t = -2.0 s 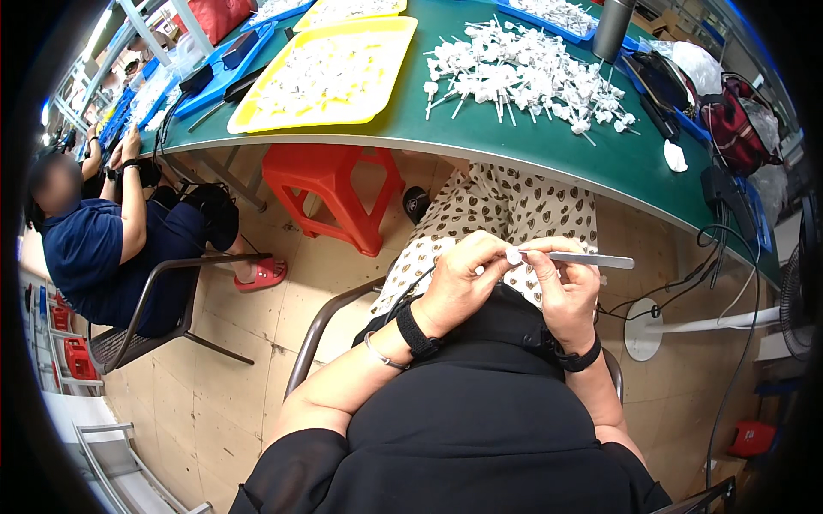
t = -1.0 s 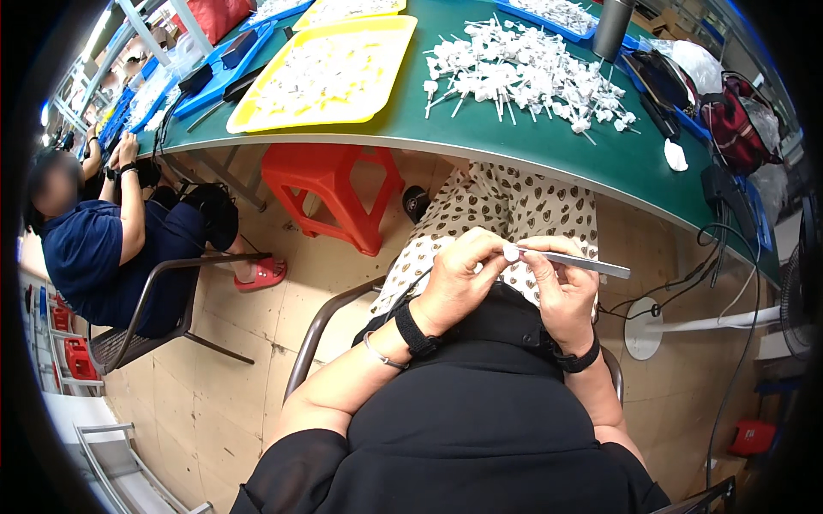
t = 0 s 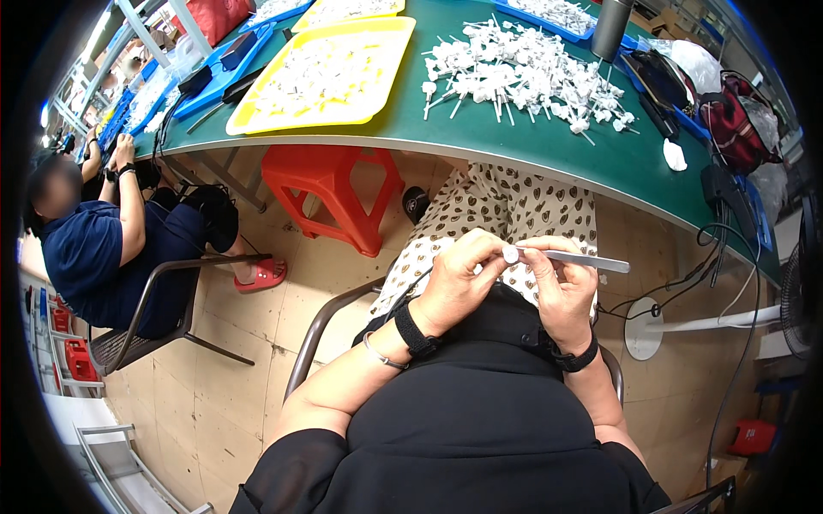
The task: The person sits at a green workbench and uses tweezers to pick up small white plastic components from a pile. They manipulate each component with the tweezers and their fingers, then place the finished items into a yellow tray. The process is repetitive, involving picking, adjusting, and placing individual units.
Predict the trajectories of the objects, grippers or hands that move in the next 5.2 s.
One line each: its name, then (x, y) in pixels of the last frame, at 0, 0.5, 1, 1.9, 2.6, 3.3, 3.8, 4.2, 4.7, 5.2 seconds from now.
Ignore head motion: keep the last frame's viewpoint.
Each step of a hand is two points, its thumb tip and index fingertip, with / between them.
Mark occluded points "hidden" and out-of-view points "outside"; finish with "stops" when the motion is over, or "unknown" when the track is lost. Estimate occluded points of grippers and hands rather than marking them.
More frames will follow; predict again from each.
metal tweezers: (576, 258) (579, 255) (576, 259) (571, 266) (594, 245) (598, 247) (587, 256) (587, 257) (589, 252) (596, 253)
white plastic component with stem: (511, 254) (510, 253) (510, 255) (509, 259) (481, 193) (523, 242) (515, 245) (513, 243) hidden hidden
white plastic component with stem: (428, 89) (428, 89) (428, 89) (428, 89) (428, 89) (428, 89) (428, 89) (428, 89) (428, 89) (466, 155)
left hand: (507, 260)/(508, 253) (508, 261)/(509, 251) (508, 260)/(509, 253) (509, 263)/(509, 257) (481, 195)/(479, 189) (524, 254)/(523, 243) (520, 258)/(517, 248) (513, 242)/(512, 236) (369, 70)/(365, 54) (428, 70)/(427, 70)
right hand: (526, 250)/(523, 245) (531, 247)/(526, 244) (527, 250)/(526, 243) (526, 258)/(524, 252) (559, 239)/(557, 226) (564, 239)/(561, 226) (543, 247)/(541, 238) (545, 248)/(543, 238) (547, 243)/(547, 232) (557, 244)/(556, 232)

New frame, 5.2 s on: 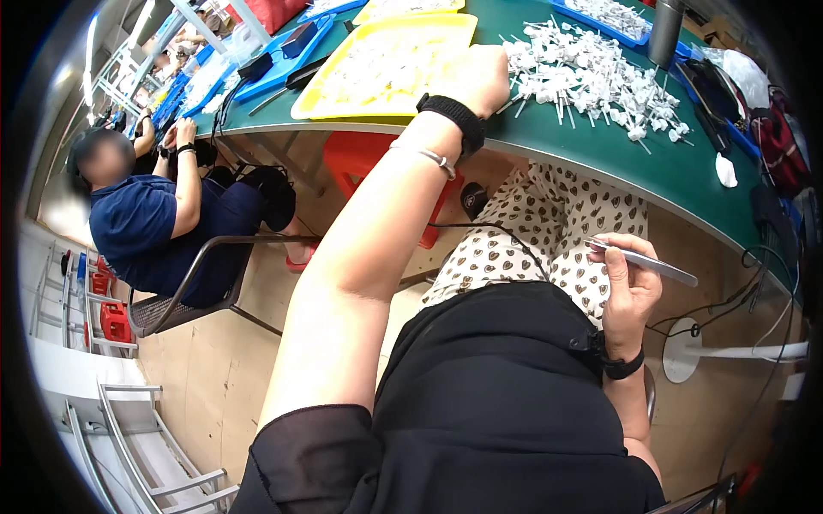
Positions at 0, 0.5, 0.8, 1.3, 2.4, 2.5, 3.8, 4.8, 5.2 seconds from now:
metal tweezers: (644, 261) (645, 254) (635, 263) (628, 272) stops
white plastic component with stem: (528, 154) (556, 225) (555, 240) (564, 253) stops
left hand: (491, 69)/(489, 68) (556, 234)/(558, 225) (558, 254)/(556, 245) (565, 260)/(564, 251) stops
right hand: (608, 248)/(608, 237) (619, 244)/(613, 231) (597, 254)/(598, 238) (581, 257)/(582, 247) stops

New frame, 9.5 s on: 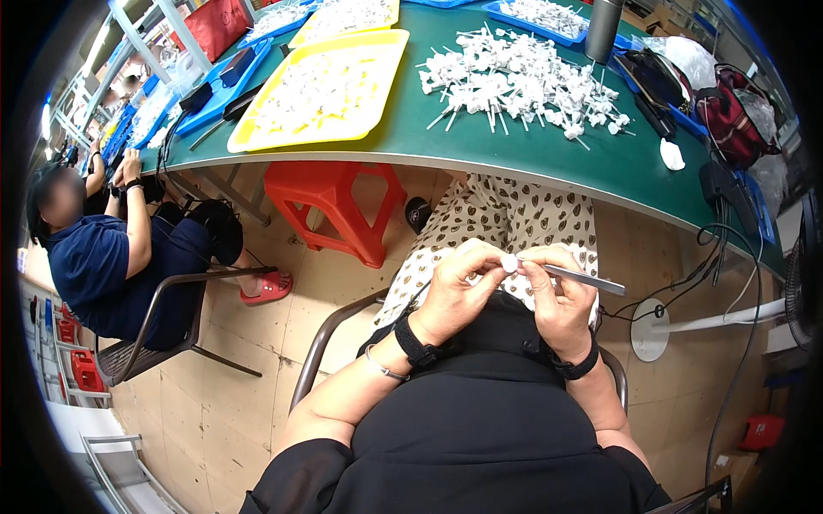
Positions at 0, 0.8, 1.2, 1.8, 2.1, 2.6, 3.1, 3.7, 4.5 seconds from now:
metal tweezers: (574, 275) (585, 270) (574, 275) (588, 264) (582, 263) (580, 267) (589, 258) (585, 254) (579, 265)
white plastic component with stem: (509, 263) (507, 261) (507, 262) (478, 208) hidden hidden hidden hidden hidden
white plastic component with stem: hidden hidden hidden hidden hidden hidden (470, 147) (494, 265) (510, 262)
left hand: (505, 272)/(510, 261) (506, 270)/(506, 262) (507, 270)/(507, 260) (472, 213)/(474, 197) (292, 76)/(275, 60) (458, 109)/(442, 107) (491, 158)/(498, 152) (511, 270)/(508, 280) (512, 272)/(513, 265)
right hand: (522, 265)/(525, 258) (534, 262)/(537, 254) (524, 265)/(527, 256) (542, 257)/(544, 247) (535, 258)/(537, 248) (532, 258)/(535, 250) (546, 251)/(542, 243) (548, 251)/(544, 240) (528, 259)/(528, 251)

